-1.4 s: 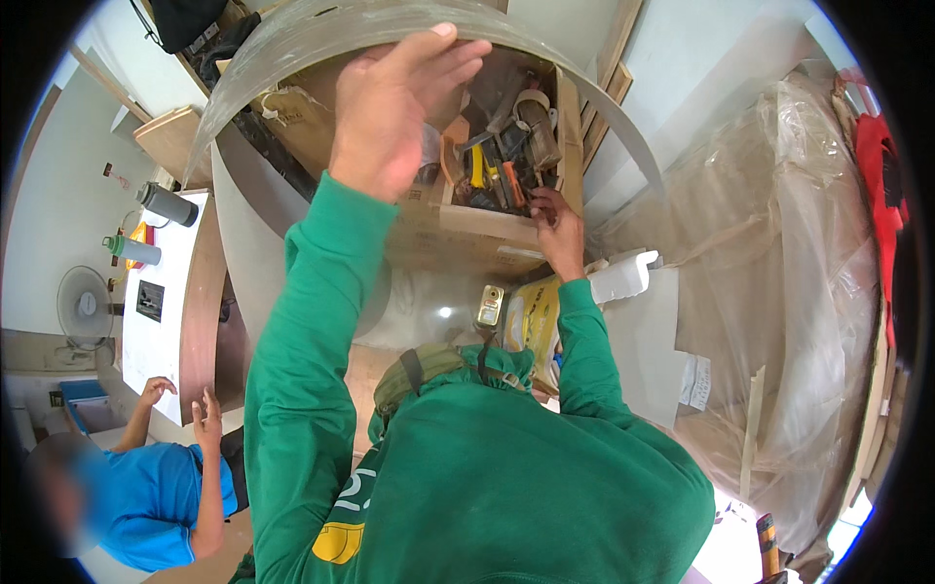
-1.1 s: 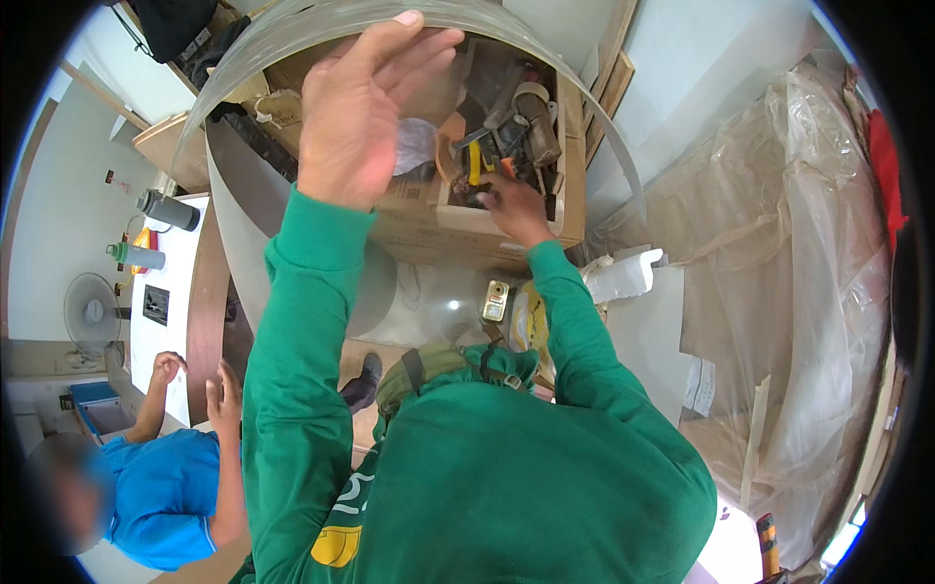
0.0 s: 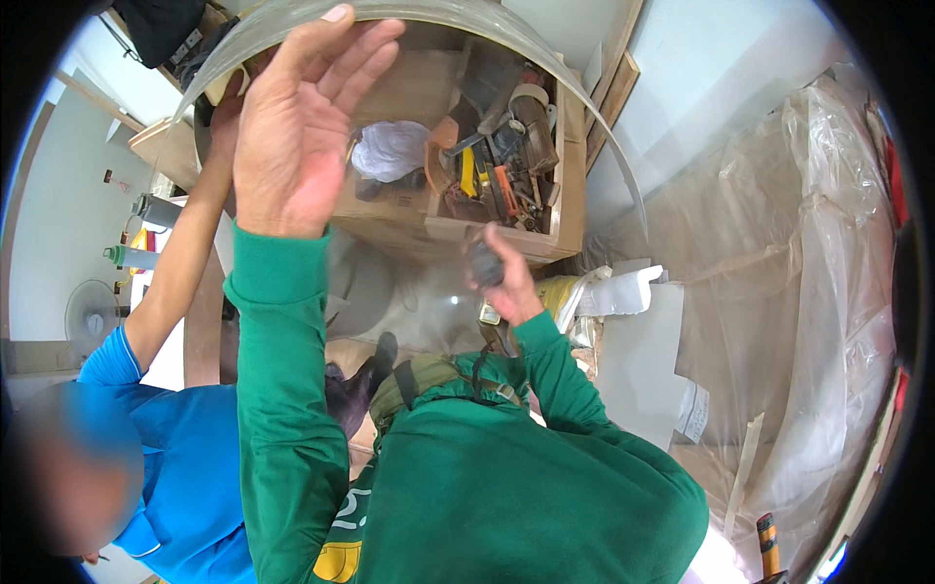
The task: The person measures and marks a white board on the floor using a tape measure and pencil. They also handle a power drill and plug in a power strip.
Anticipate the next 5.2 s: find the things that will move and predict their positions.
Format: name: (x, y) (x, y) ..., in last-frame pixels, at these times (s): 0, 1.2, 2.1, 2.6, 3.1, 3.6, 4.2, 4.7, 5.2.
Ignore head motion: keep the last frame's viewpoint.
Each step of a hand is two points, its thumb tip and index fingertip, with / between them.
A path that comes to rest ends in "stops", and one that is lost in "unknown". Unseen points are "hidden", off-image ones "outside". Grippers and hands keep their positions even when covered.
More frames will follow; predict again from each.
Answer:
dark tape measure: (485, 264) (543, 312) (524, 439) (517, 474) (577, 522) (649, 569) (679, 543) (678, 504) (674, 491)
orange pencil: (767, 545) (767, 545) (767, 545) (767, 545) outside (638, 563) (657, 568) (615, 571) (587, 582)
curved grey laminate sheet: (387, 9) (486, 93) hidden hidden hidden hidden hidden hidden hidden
left hand: (312, 29)/(338, 18) (239, 26)/(274, 9) (531, 448)/(545, 453) (534, 461)/(533, 468) (598, 514)/(596, 512) (668, 562)/(670, 554) (676, 547)/(677, 540) (675, 512)/(672, 506) (673, 496)/(670, 491)
right hand: (493, 229)/(477, 233) (516, 332)/(509, 324) (535, 472)/(547, 460) unknown

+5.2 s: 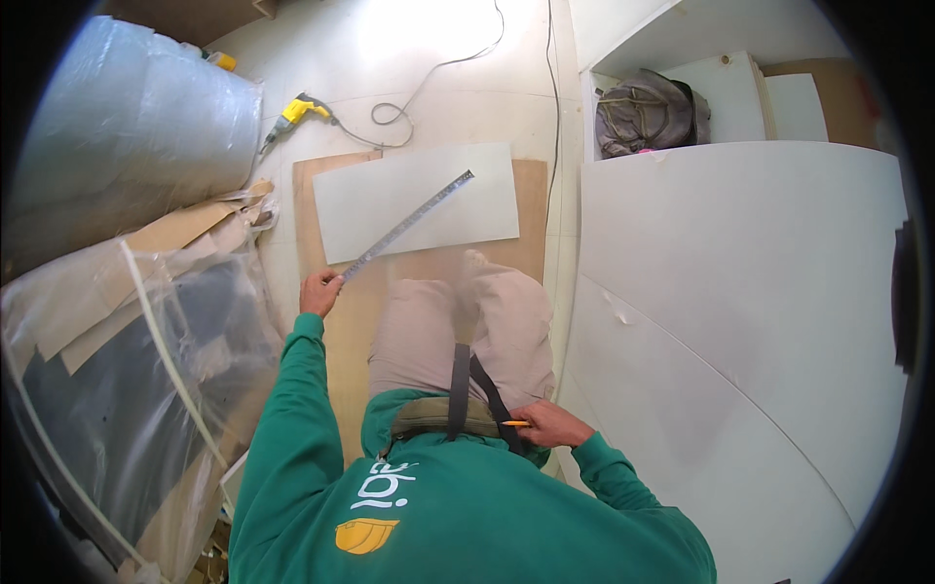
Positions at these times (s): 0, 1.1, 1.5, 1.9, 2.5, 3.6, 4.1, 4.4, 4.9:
dark tape measure: (330, 279) (389, 187) (394, 171) (396, 163) (398, 159) (399, 162) (397, 165) (391, 184) (415, 177)
orange pencil: (517, 423) (595, 230) (554, 190) (540, 165) (506, 145) (503, 148) (522, 145) (549, 164) (442, 127)
left hand: (339, 277)/(337, 280) (402, 184)/(399, 183) (404, 171)/(400, 170) (405, 164)/(402, 165) (405, 164)/(400, 165) (406, 166)/(401, 167) (407, 165)/(403, 166) (395, 178)/(395, 179) (401, 176)/(403, 177)
right hand: (517, 429)/(516, 423) (580, 222)/(581, 215) (539, 178)/(532, 179) (522, 159)/(521, 157) (490, 147)/(490, 147) (489, 151)/(490, 150) (504, 142)/(504, 140) (527, 156)/(525, 154) (428, 133)/(429, 132)

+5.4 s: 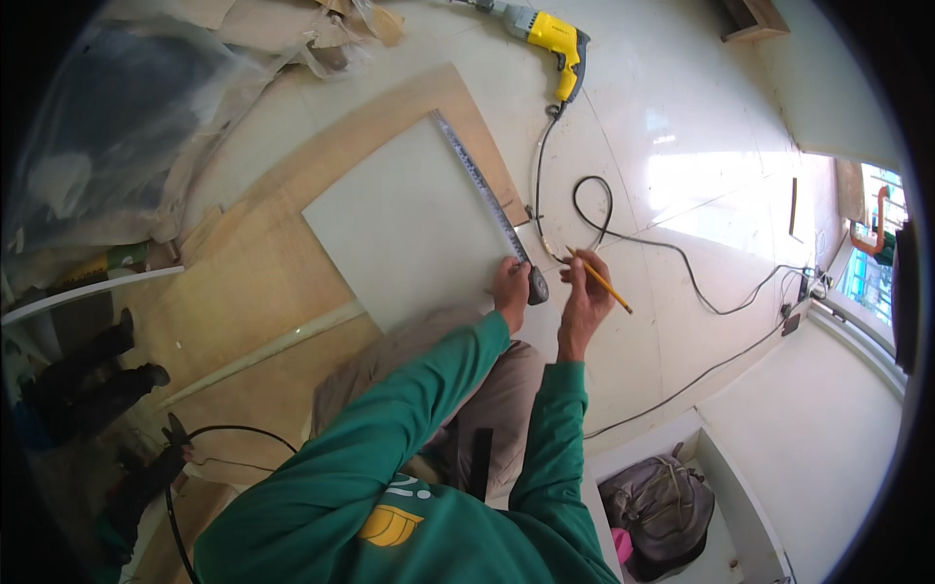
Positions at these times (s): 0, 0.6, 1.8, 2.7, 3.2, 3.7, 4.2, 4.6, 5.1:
dark tape measure: (533, 285) (537, 286) (538, 291) (540, 291) (540, 289) (517, 277) (426, 249) (406, 254) (403, 254)
orange pencil: (600, 280) (495, 182) (472, 173) (473, 171) (472, 169) (460, 154) (581, 311) (544, 349) (527, 330)
left hand: (525, 263)/(527, 266) (523, 264)/(530, 265) (512, 279)/(521, 281) (512, 279)/(523, 280) (510, 280)/(522, 281) (497, 269)/(509, 271) (446, 257)/(435, 228) (414, 269)/(422, 231) (466, 280)/(480, 272)
right hand: (578, 260)/(578, 252) (482, 168)/(485, 164) (464, 163)/(469, 162) (465, 160)/(469, 160) (463, 159)/(467, 160) (459, 153)/(463, 157) (565, 316)/(562, 317) (542, 363)/(546, 357) (510, 348)/(511, 340)

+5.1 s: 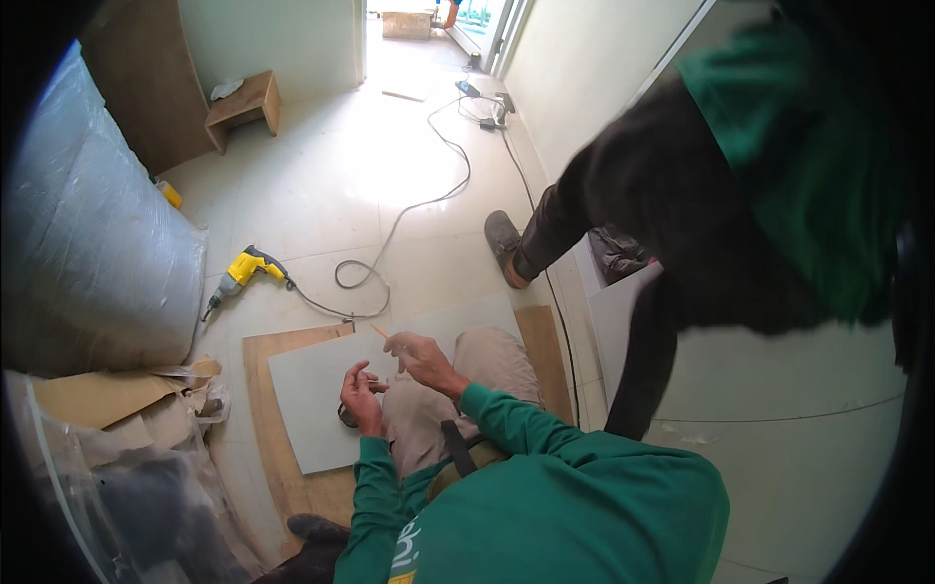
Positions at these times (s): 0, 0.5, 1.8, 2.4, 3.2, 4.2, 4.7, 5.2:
orange pencil: (386, 336) (386, 315) (430, 244) stops
left hand: (362, 371)/(363, 362) (398, 308)/(407, 306) (451, 232)/(446, 231) stops
right hand: (395, 350)/(393, 349) (437, 336)/(439, 324) (511, 143)/(517, 138) (504, 131)/(513, 124) (504, 125)/(510, 124) (501, 118)/(500, 114) (502, 126)/(503, 128) (507, 125)/(508, 128)

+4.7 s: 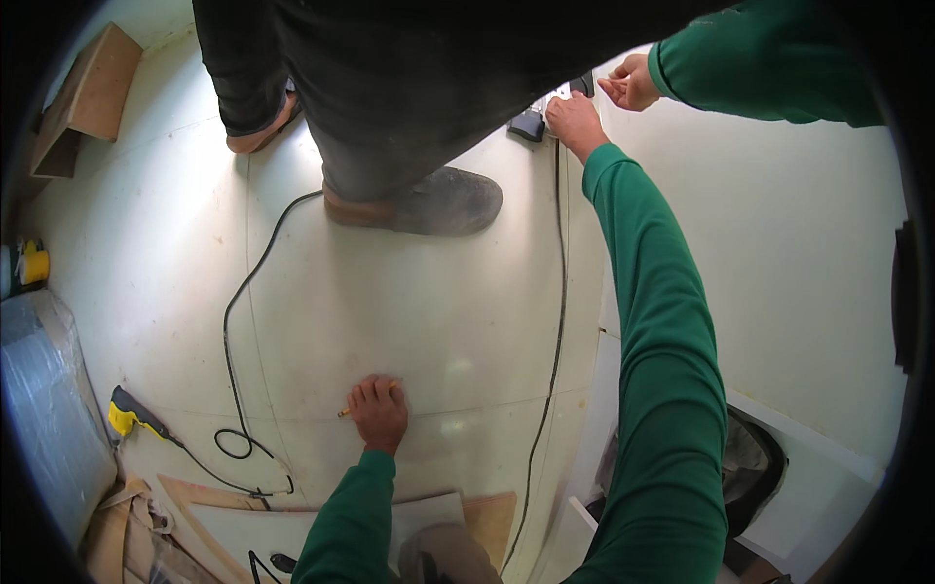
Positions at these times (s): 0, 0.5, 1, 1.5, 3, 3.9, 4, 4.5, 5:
orange pencil: (361, 401) (361, 403) (357, 391) hidden (199, 569) outside outside outside hidden
left hand: (393, 386)/(385, 382) (393, 385)/(386, 382) (389, 377)/(381, 375) (373, 385)/(371, 380) (200, 557)/(201, 549) outside outside outside (315, 575)/(313, 570)
right hand: (556, 118)/(557, 122) (571, 136)/(569, 139) (491, 334)/(498, 307) (529, 440)/(536, 438) outside outside outside unknown

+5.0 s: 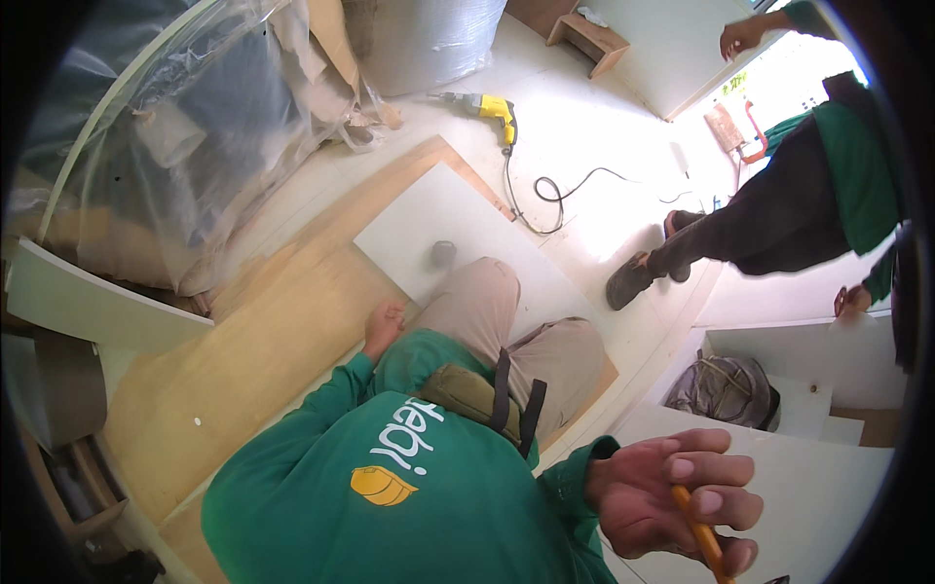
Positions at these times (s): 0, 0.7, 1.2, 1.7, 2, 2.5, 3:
orange pencil: (703, 534) (717, 569) (790, 555) outside outside stops
left hand: (394, 314)/(401, 309) (393, 315)/(402, 317) (397, 323)/(400, 319) (394, 319)/(401, 318) (409, 292)/(413, 280) (457, 278)/(460, 290) (491, 293)/(499, 303)
right hand: (684, 556)/(730, 556) (686, 567)/(707, 555) (744, 536)/(803, 567) unknown

